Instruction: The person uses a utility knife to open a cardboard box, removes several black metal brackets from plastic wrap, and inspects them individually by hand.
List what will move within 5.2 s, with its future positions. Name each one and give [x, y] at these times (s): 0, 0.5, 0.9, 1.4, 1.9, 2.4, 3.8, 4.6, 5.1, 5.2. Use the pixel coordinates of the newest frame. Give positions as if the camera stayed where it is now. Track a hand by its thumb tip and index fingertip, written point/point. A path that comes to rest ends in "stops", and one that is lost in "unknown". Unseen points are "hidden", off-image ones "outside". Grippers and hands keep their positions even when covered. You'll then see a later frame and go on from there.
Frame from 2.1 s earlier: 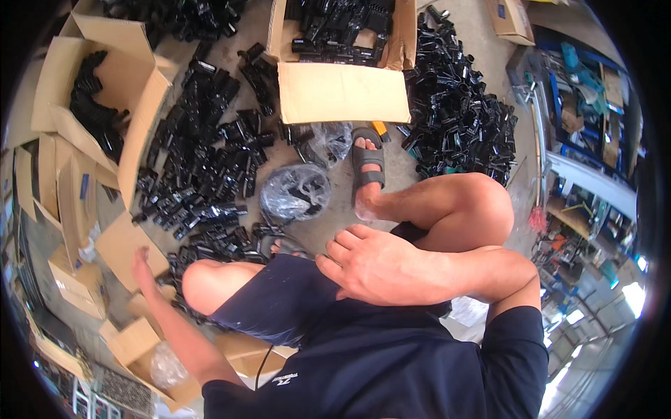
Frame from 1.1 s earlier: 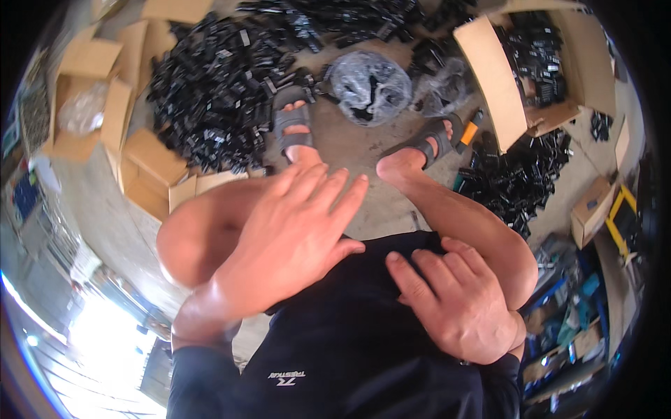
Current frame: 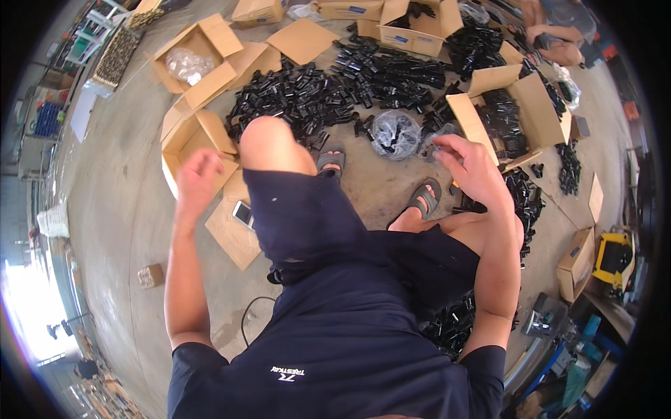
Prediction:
black metal bracket: hidden hidden hidden hidden hidden hidden [363, 66] [390, 69] [424, 96] [423, 97]
left hand: [215, 159]/[223, 157] [378, 50]/[381, 53] [401, 92]/[396, 88] [403, 92]/[400, 85] [381, 86]/[377, 81] [374, 35]/[370, 46] [351, 53]/[367, 61] [383, 60]/[391, 67] [419, 93]/[422, 91] [416, 96]/[419, 93]
right hand: [443, 156]/[438, 143] [459, 156]/[431, 145] [471, 120]/[447, 108] [482, 103]/[464, 90] [418, 88]/[396, 78] [375, 130]/[378, 133] [430, 100]/[430, 100] [430, 81]/[430, 79] [429, 93]/[431, 76] [427, 94]/[429, 77]

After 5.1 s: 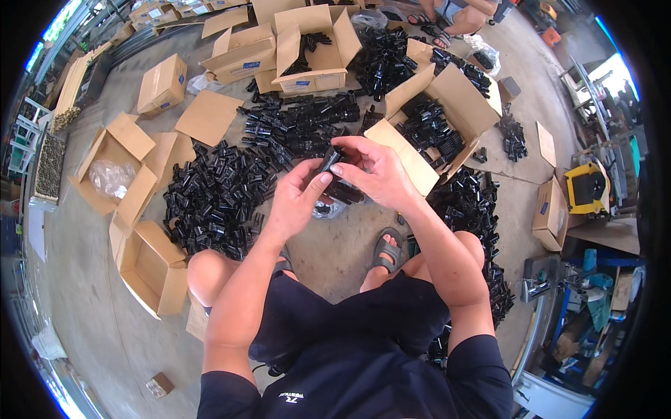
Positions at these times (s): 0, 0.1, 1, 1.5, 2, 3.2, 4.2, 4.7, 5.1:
black metal bracket: [334, 173] [333, 175] [311, 153] [281, 144] [288, 148] [325, 162] [331, 160] [324, 157] [282, 138]
left hand: [327, 174]/[332, 163] [325, 178]/[329, 166] [305, 156]/[306, 147] [279, 146]/[279, 140] [289, 160]/[277, 147] [326, 169]/[319, 152] [328, 160]/[320, 148] [313, 158]/[309, 151] [267, 131]/[261, 131]
right hand: [338, 171]/[336, 144] [336, 173]/[334, 147] [336, 152]/[334, 151] [326, 211]/[330, 209] [329, 182]/[330, 179] [335, 161]/[328, 152] [337, 154]/[333, 141] [337, 144]/[335, 132] [421, 240]/[428, 210]

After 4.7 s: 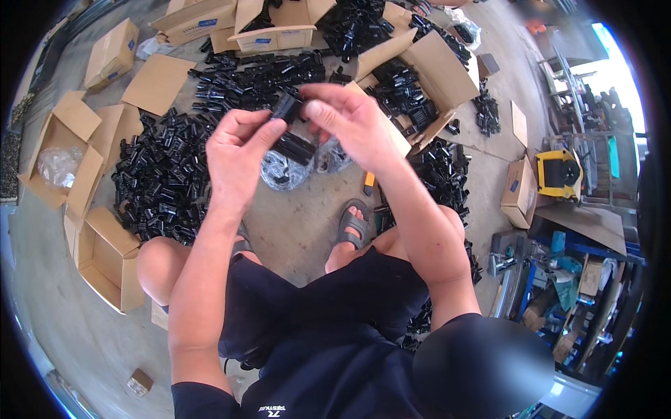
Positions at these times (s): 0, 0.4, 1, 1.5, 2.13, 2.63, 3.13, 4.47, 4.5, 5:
black metal bracket: [289, 124] [237, 100] [222, 99] [222, 98] [227, 97] [241, 95] [251, 101] [285, 101] [278, 96] [227, 106]
left hand: [276, 125]/[271, 116] [219, 92]/[211, 93] [204, 97]/[199, 96] [203, 97]/[199, 97] [211, 96]/[207, 96] [225, 95]/[216, 96] [230, 99]/[225, 100] [275, 101]/[268, 97] [267, 94]/[260, 92] [213, 103]/[207, 104]
right hand: [308, 108]/[305, 93] [396, 218]/[405, 185] [393, 230]/[392, 212] [391, 226]/[391, 211] [377, 236]/[387, 211] [372, 241]/[382, 215] [344, 196]/[348, 177] [327, 87]/[319, 83] [332, 82]/[324, 79] [346, 162]/[348, 161]

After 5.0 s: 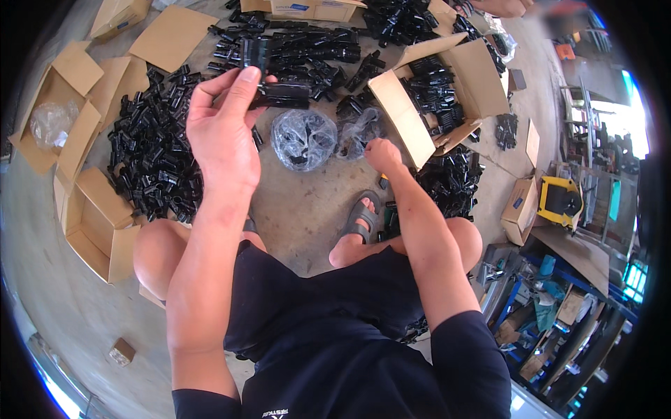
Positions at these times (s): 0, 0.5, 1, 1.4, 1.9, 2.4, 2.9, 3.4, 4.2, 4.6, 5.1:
black metal bracket: [267, 80] [288, 80] [299, 69] [331, 85] [317, 90] [327, 84] [323, 85] [318, 83] [310, 80] stops
left hand: [250, 73]/[240, 72] [271, 76]/[263, 76] [275, 67]/[274, 65] [315, 84]/[303, 79] [311, 90]/[301, 84] [324, 84]/[313, 77] [320, 88]/[310, 82] [315, 86]/[304, 81] [306, 84]/[297, 78] stops
right hand: [366, 151]/[367, 150] [343, 158]/[345, 155] [356, 78]/[354, 73] [362, 84]/[359, 74] [326, 92]/[323, 84] [336, 87]/[335, 79] [332, 88]/[325, 88] [329, 91]/[328, 93] [318, 88]/[317, 83] [319, 86]/[315, 89] [324, 84]/[317, 88]

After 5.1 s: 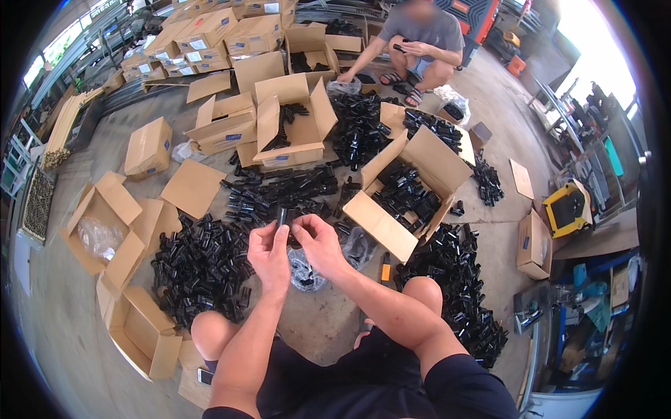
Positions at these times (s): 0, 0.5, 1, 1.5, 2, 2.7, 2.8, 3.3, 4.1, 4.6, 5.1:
black metal bracket: [285, 224] [290, 220] [289, 224] [302, 257] [308, 241] [297, 243] [280, 233] [220, 232] [243, 228] [280, 239] [299, 239]
left hand: [283, 228]/[277, 225] [286, 224]/[281, 222] [281, 226]/[278, 225] [288, 232]/[288, 245] [305, 255]/[299, 234] [299, 252]/[294, 237] [280, 239]/[275, 229] [212, 235]/[215, 227] [240, 232]/[237, 224] [283, 249]/[269, 233] [300, 249]/[291, 234]
right hand: [296, 224]/[294, 228] [298, 219]/[295, 225] [300, 232]/[297, 220] [303, 266]/[290, 244] [306, 251]/[304, 232] [314, 234]/[303, 225] [314, 217]/[307, 217] [317, 275]/[320, 275] [316, 276]/[318, 272] [327, 218]/[327, 213] [315, 242]/[307, 234]

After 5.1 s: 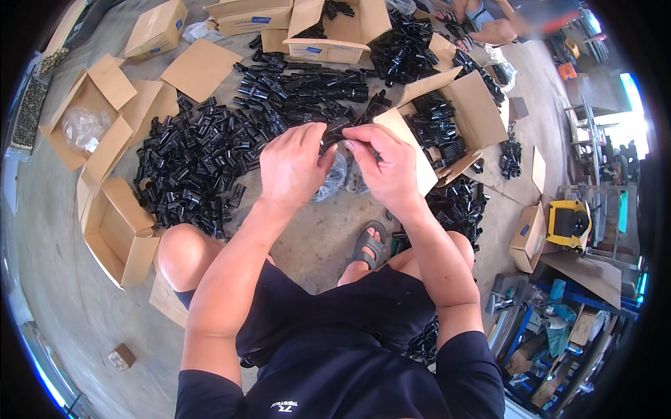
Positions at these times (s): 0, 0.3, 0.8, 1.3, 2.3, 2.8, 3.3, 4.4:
black metal bracket: [333, 136] [333, 140] [334, 141] [336, 148] [333, 139] [337, 145] [339, 140] [349, 144]
left hand: [329, 149]/[324, 127] [330, 151]/[328, 129] [330, 151]/[327, 130] [330, 150]/[326, 142] [327, 154]/[323, 135] [331, 154]/[328, 133] [333, 151]/[329, 130] [340, 149]/[337, 133]
right hand: [354, 145]/[348, 132] [350, 146]/[342, 134] [347, 146]/[339, 131] [344, 157]/[340, 143] [346, 149]/[340, 129] [348, 157]/[342, 140] [347, 148]/[343, 126] [349, 142]/[347, 121]

